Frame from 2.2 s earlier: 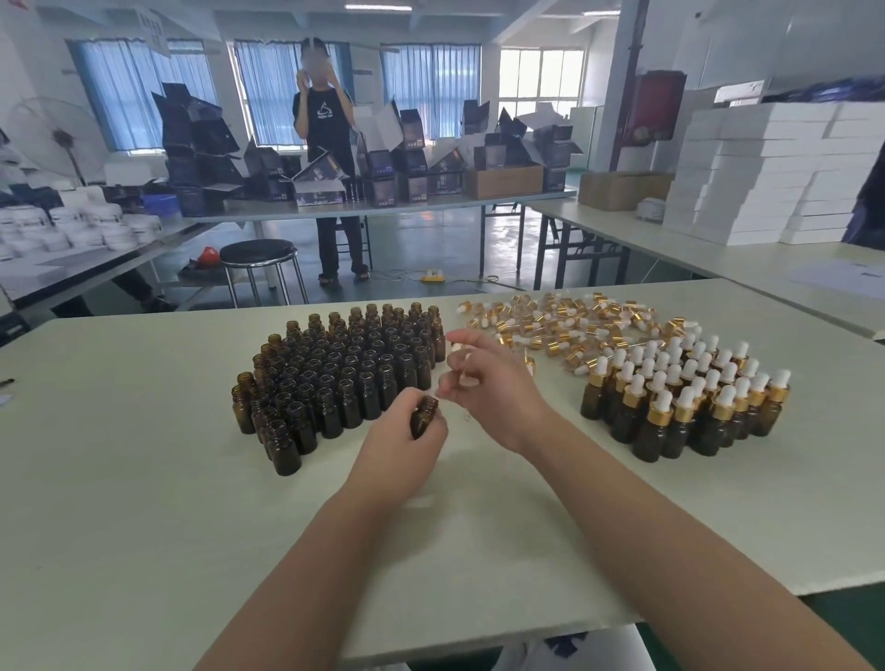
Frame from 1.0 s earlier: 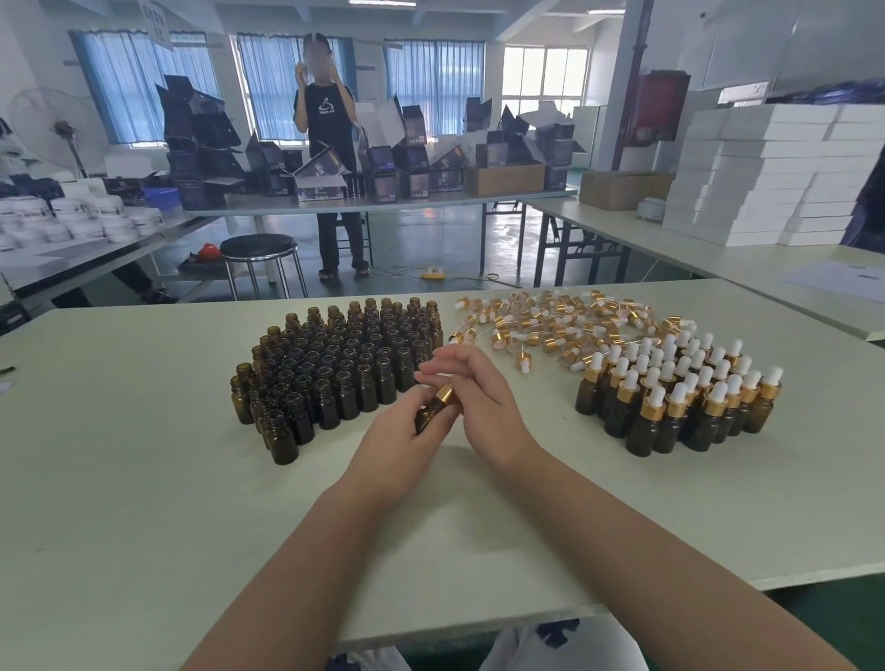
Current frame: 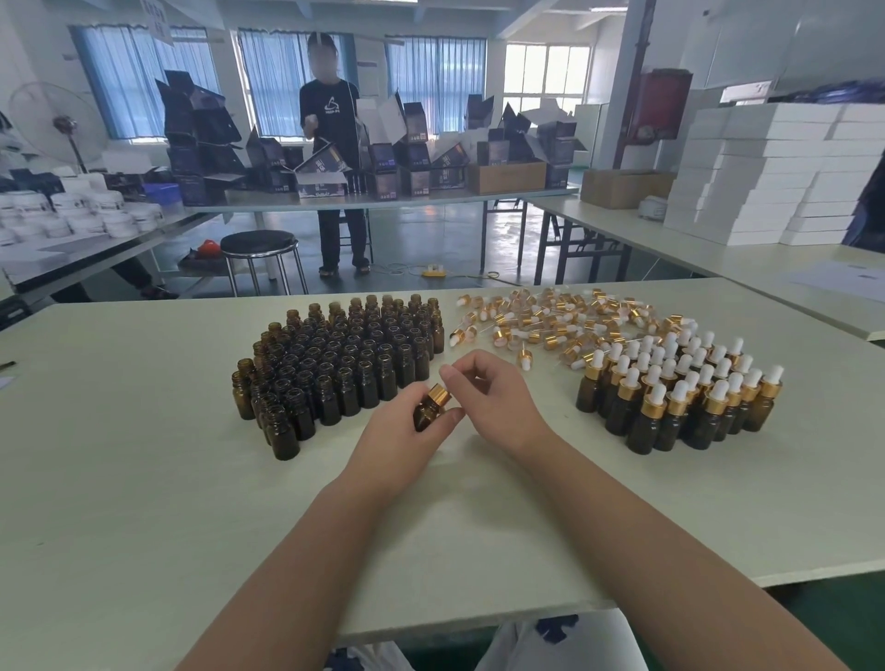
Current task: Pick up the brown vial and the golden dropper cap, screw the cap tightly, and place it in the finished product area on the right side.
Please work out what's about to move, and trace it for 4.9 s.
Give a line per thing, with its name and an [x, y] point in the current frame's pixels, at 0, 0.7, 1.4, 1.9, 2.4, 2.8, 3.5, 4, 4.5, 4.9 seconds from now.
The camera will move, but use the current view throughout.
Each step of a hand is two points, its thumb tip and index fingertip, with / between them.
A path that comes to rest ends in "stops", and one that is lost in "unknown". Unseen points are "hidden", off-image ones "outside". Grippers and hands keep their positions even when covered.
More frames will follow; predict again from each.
left hand: [458, 406]/[443, 414] [452, 407]/[435, 422] [453, 412]/[433, 425] [454, 418]/[425, 435] [454, 415]/[429, 434] [449, 414]/[426, 433] [452, 417]/[430, 435] [453, 417]/[432, 426] [454, 413]/[425, 421] [458, 412]/[424, 423]
right hand: [440, 364]/[445, 378] [440, 372]/[435, 382] [436, 375]/[441, 396] [438, 373]/[465, 412] [439, 372]/[473, 411] [436, 381]/[443, 401] [437, 379]/[448, 406] [436, 376]/[466, 412] [442, 395]/[439, 391] [433, 393]/[432, 395]

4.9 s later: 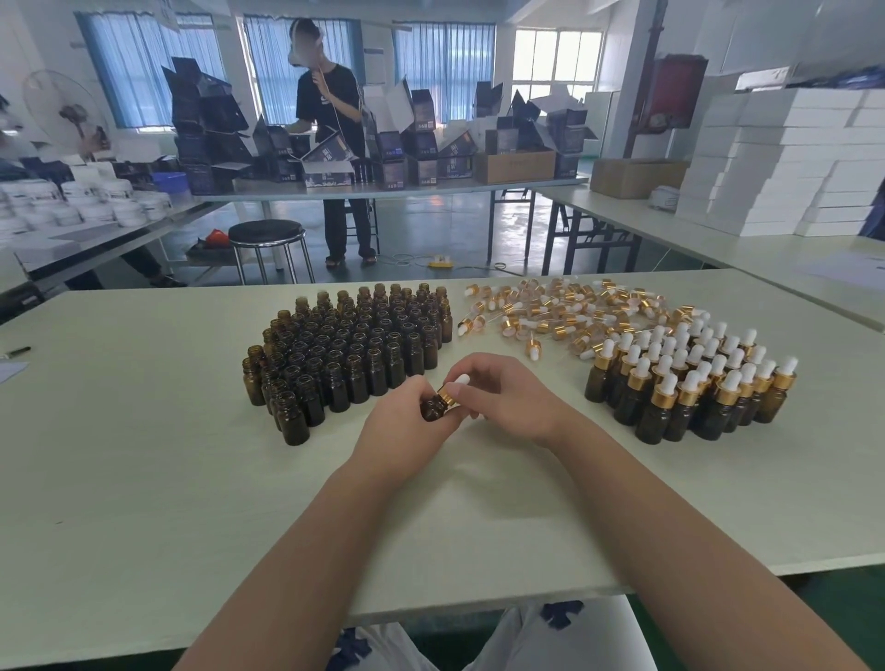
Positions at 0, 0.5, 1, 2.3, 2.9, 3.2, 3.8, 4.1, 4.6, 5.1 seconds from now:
brown glass vial: [434, 408] [436, 409] [435, 409] [434, 413] [431, 408] [443, 405] [554, 387] [594, 396] [601, 396] hidden
gold dropper cap with white bulb: [451, 392] [452, 395] [450, 396] [451, 402] [448, 396] [468, 389] [562, 357] [600, 366] [610, 369] hidden
left hand: [466, 400]/[433, 411] [469, 402]/[437, 411] [470, 408]/[434, 412] [471, 410]/[439, 413] [469, 407]/[434, 412] [485, 411]/[458, 407] [446, 368]/[452, 409] [451, 377]/[452, 418] [453, 385]/[451, 419] [451, 391]/[446, 418]
right hand: [442, 381]/[441, 383] [442, 379]/[447, 396] [449, 376]/[458, 394] [452, 381]/[463, 401] [452, 382]/[459, 390] [473, 379]/[471, 377] [555, 341]/[554, 342] [590, 353]/[597, 353] [594, 353]/[599, 343] [519, 351]/[515, 329]

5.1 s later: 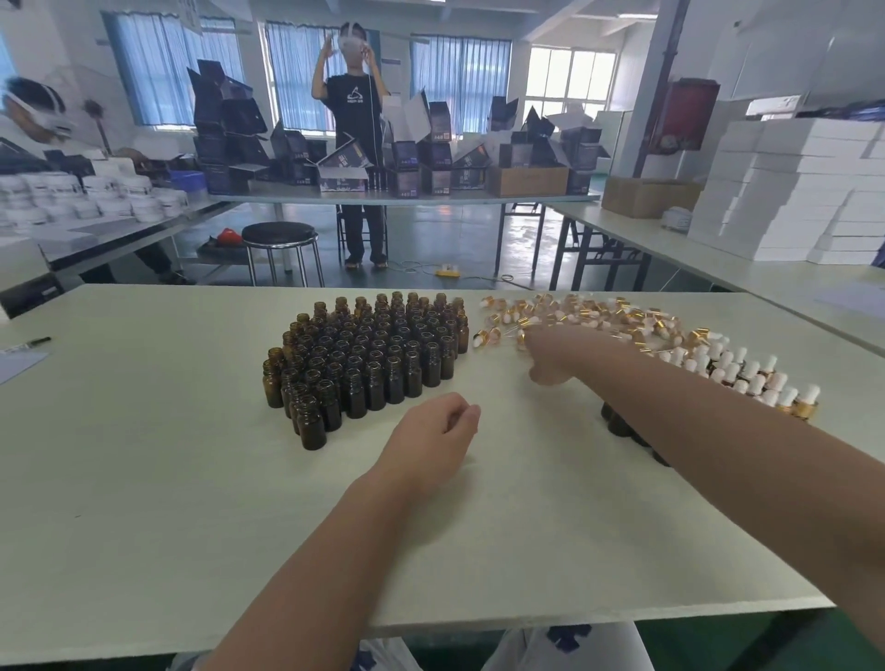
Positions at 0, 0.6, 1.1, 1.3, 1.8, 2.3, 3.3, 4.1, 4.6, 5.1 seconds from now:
brown glass vial: [447, 361] [447, 361] [447, 361] [447, 361] [451, 365] [467, 393] [448, 406] [456, 409] stops
gold dropper cap with white bulb: [538, 355] [527, 345] [518, 334] [515, 340] [508, 357] [499, 377] [498, 396] [494, 386] [480, 391] [471, 396]
left hand: [471, 403]/[464, 430] [472, 404]/[464, 431] [474, 405]/[468, 434] [474, 406]/[470, 436] [473, 407]/[470, 436] [479, 403]/[468, 387] [464, 399]/[464, 386] [473, 408]/[473, 400] stops
right hand: [537, 366]/[533, 343] [544, 356]/[540, 351] [526, 335]/[503, 333] [490, 323]/[467, 325] [447, 350]/[450, 338] [457, 379]/[464, 370] [485, 361]/[478, 385] [486, 351]/[463, 390] [475, 369]/[475, 381] [478, 381]/[468, 386]

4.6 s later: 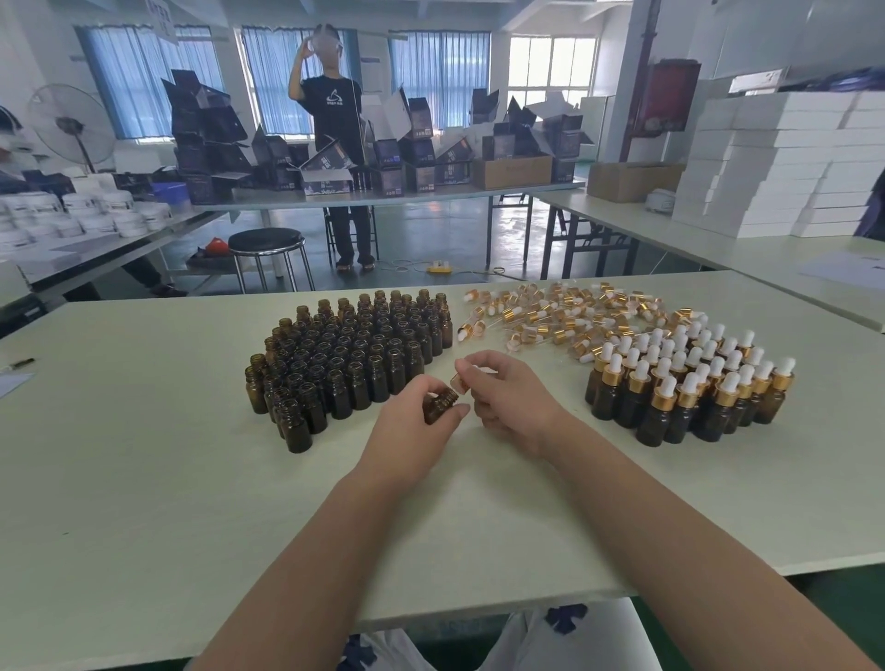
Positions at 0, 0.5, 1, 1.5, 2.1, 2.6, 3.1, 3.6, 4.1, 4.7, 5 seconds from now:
brown glass vial: [438, 405] [435, 406] [437, 411] [437, 412] [439, 413] [438, 414] [438, 412] [467, 399] [585, 405] [614, 415] [614, 415]
gold dropper cap with white bulb: [460, 383] [452, 389] [454, 399] [455, 399] [456, 402] [456, 403] [456, 398] [478, 376] [588, 378] [622, 384] [622, 386]
left hand: [467, 400]/[453, 394] [463, 397]/[452, 389] [468, 407]/[458, 399] [471, 408]/[460, 399] [474, 410]/[462, 398] [473, 411]/[461, 397] [472, 406]/[454, 392] [478, 399]/[462, 404] [454, 384]/[463, 400] [464, 405]/[452, 427] [465, 406]/[451, 428]
right hand: [454, 362]/[455, 374] [458, 374]/[448, 379] [450, 369]/[464, 402] [462, 377]/[462, 385] [463, 379]/[463, 392] [454, 374]/[472, 403] [454, 376]/[461, 393] [474, 357]/[470, 361] [576, 362]/[574, 369] [616, 376]/[608, 377] [581, 368]/[568, 353]

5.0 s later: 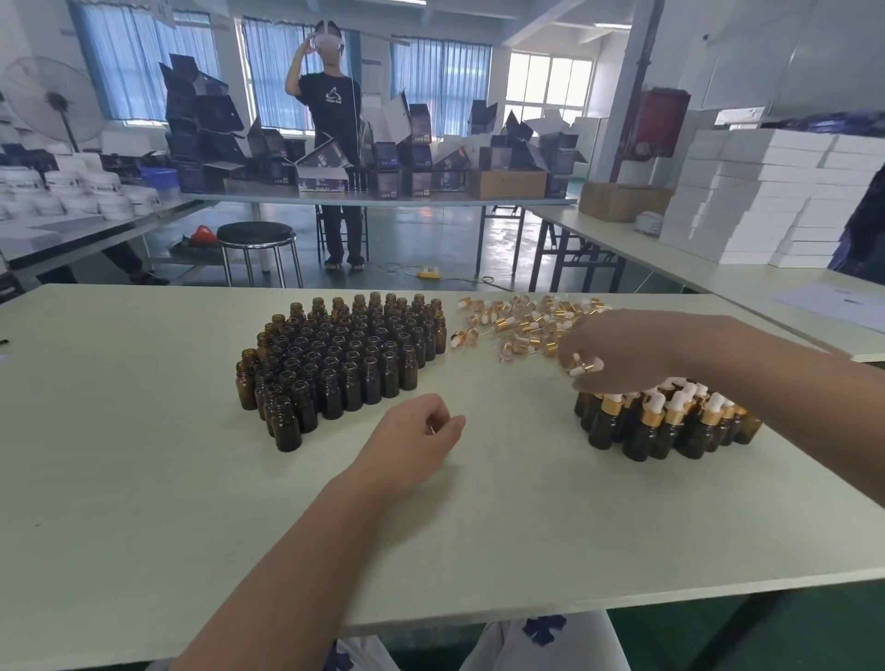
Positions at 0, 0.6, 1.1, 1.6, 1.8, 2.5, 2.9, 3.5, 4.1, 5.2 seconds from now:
brown glass vial: [408, 372] [408, 372] [408, 372] [408, 372] [408, 372] [408, 372] [408, 372] [432, 374] [430, 403] [433, 407]
gold dropper cap with white bulb: [506, 350] [489, 352] [474, 354] [497, 320] [445, 350] [479, 377] [447, 364] [457, 358] [510, 362] [466, 386]
left hand: [459, 412]/[444, 434] [456, 415]/[436, 436] [456, 409]/[441, 430] [449, 408]/[444, 434] [445, 387]/[444, 407] [428, 375]/[444, 399] [417, 369]/[439, 393] [436, 391]/[436, 396] [450, 402]/[445, 407] [453, 394]/[474, 400]
right hand: [574, 381]/[561, 365] [499, 370]/[508, 365] [491, 344]/[486, 351] [511, 345]/[509, 320] [468, 367]/[455, 348] [439, 371]/[463, 397] [429, 358]/[425, 337] [432, 356]/[435, 350] [479, 337]/[468, 379] [455, 354]/[428, 383]

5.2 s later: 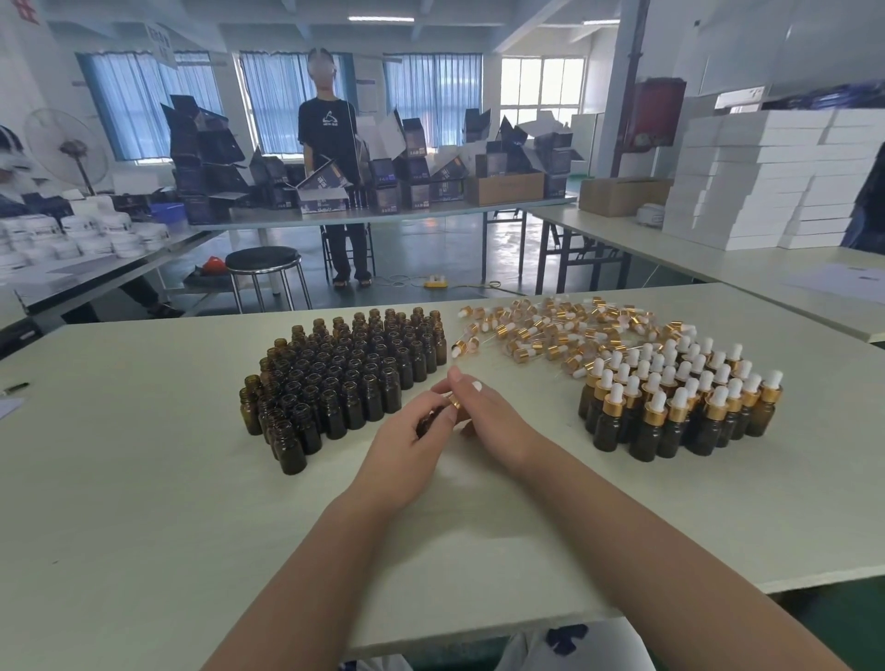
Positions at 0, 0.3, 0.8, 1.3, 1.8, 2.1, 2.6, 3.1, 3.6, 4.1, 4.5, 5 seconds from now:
brown glass vial: [430, 421] [429, 419] [437, 434] [437, 432] [438, 433] [435, 431] [437, 434] [438, 436] [435, 434] [433, 430] [467, 448] [615, 446]
gold dropper cap with white bulb: [463, 397] [457, 400] [454, 415] [455, 412] [455, 414] [452, 414] [455, 419] [456, 419] [452, 417] [452, 413] [487, 417] [623, 414]
left hand: [451, 406]/[471, 411] [445, 408]/[452, 424] [465, 430]/[459, 424] [469, 426]/[459, 424] [471, 426]/[456, 430] [469, 422]/[455, 419] [472, 425]/[454, 413] [473, 429]/[455, 416] [466, 422]/[454, 423] [460, 415]/[458, 422] [469, 422]/[482, 424] [470, 423]/[475, 441]
right hand: [449, 365]/[427, 396] [460, 357]/[443, 395] [449, 372]/[468, 406] [452, 366]/[481, 412] [454, 384]/[473, 418] [449, 377]/[471, 418] [449, 381]/[481, 416] [448, 386]/[471, 416] [446, 384]/[459, 410] [452, 391]/[451, 397] [485, 397]/[471, 384] [613, 402]/[610, 406]

